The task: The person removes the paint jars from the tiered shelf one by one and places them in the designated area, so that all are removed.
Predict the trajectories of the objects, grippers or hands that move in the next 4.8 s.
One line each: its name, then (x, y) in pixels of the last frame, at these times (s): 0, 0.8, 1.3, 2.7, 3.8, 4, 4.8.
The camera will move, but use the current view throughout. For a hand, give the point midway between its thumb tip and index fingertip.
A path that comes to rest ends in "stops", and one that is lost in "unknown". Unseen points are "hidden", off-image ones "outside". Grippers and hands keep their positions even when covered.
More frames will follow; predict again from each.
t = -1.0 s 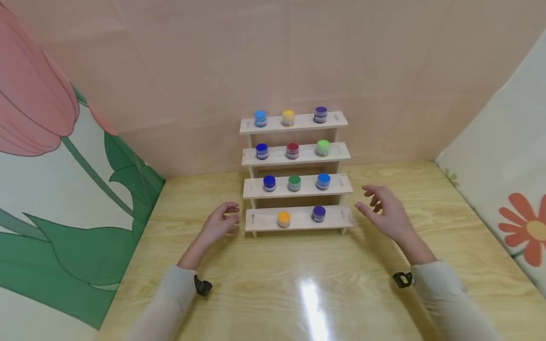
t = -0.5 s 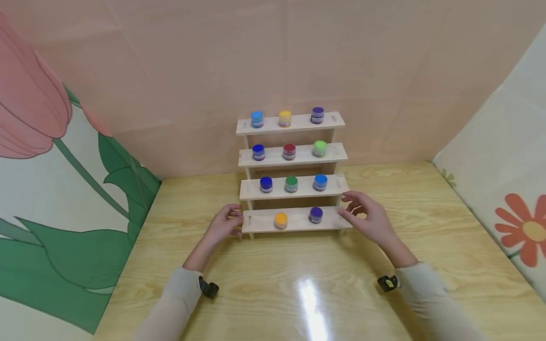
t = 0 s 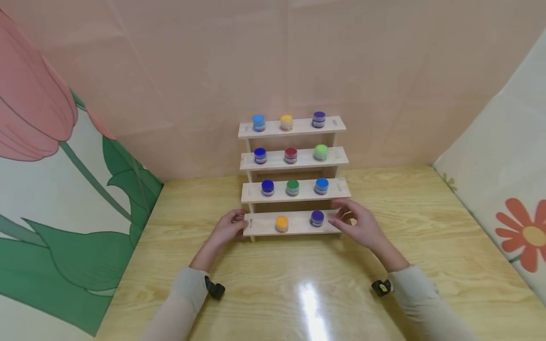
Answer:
purple paint jar: (317, 219) (317, 219) (317, 219) (336, 218) (368, 204) (368, 202) (370, 195)
right hand: (342, 212) (330, 215) (328, 216) (343, 217) (374, 203) (375, 200) (377, 193)

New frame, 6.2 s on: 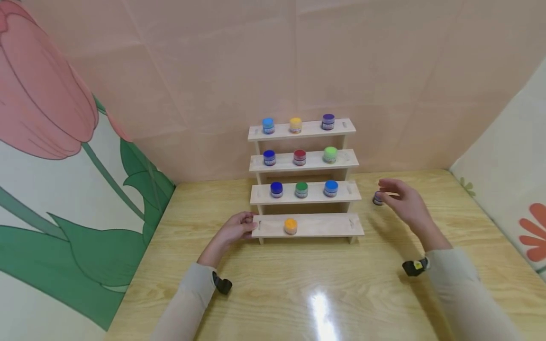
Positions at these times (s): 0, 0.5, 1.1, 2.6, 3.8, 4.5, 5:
right hand: (389, 187) (375, 198) (350, 208) (311, 220) (298, 224) (298, 225) (304, 225)

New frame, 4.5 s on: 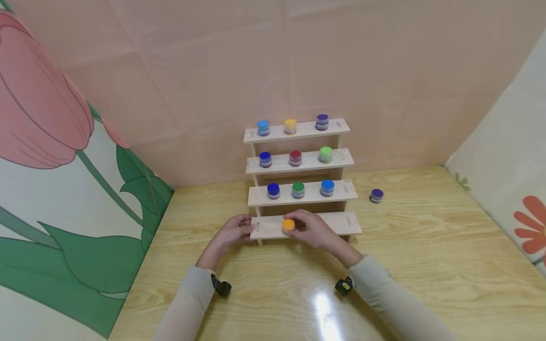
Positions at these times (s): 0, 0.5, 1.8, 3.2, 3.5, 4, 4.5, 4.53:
orange paint jar: (288, 226) (295, 225) (328, 220) (376, 209) (384, 205) (392, 199) (397, 195) (397, 195)
right hand: (295, 225) (301, 225) (335, 220) (383, 209) (392, 205) (401, 197) (404, 192) (404, 192)

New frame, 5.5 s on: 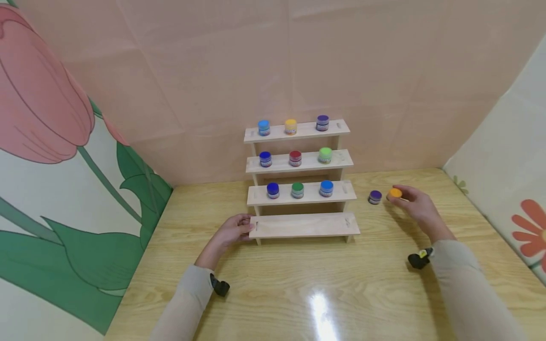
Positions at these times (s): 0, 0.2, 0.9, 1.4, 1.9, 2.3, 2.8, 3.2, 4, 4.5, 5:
right hand: (401, 191) (400, 191) (398, 192) (397, 193) (410, 182) (396, 172) (370, 175) (353, 180) (336, 184) stops

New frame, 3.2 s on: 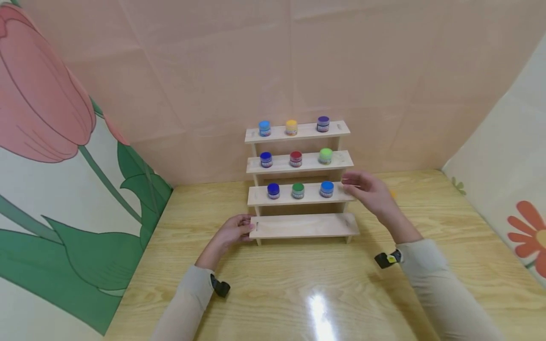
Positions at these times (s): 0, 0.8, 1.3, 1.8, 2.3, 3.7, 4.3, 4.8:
light blue paint jar: (327, 189) (327, 189) (327, 189) (329, 188) (346, 187) (394, 189) (405, 194) (408, 199)
right hand: (354, 180) (337, 185) (334, 187) (336, 186) (353, 184) (401, 186) (410, 190) (416, 195)

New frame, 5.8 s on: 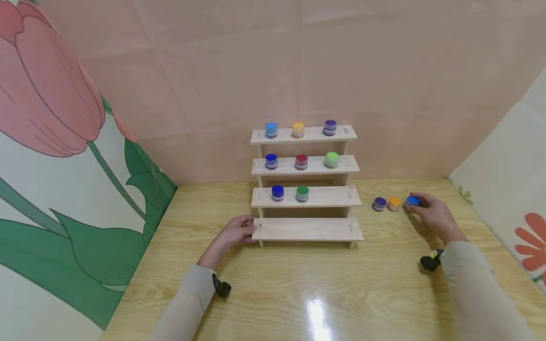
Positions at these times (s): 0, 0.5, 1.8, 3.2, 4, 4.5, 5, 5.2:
right hand: (418, 200) (423, 193) (379, 182) (332, 190) (317, 191) (312, 191) stops

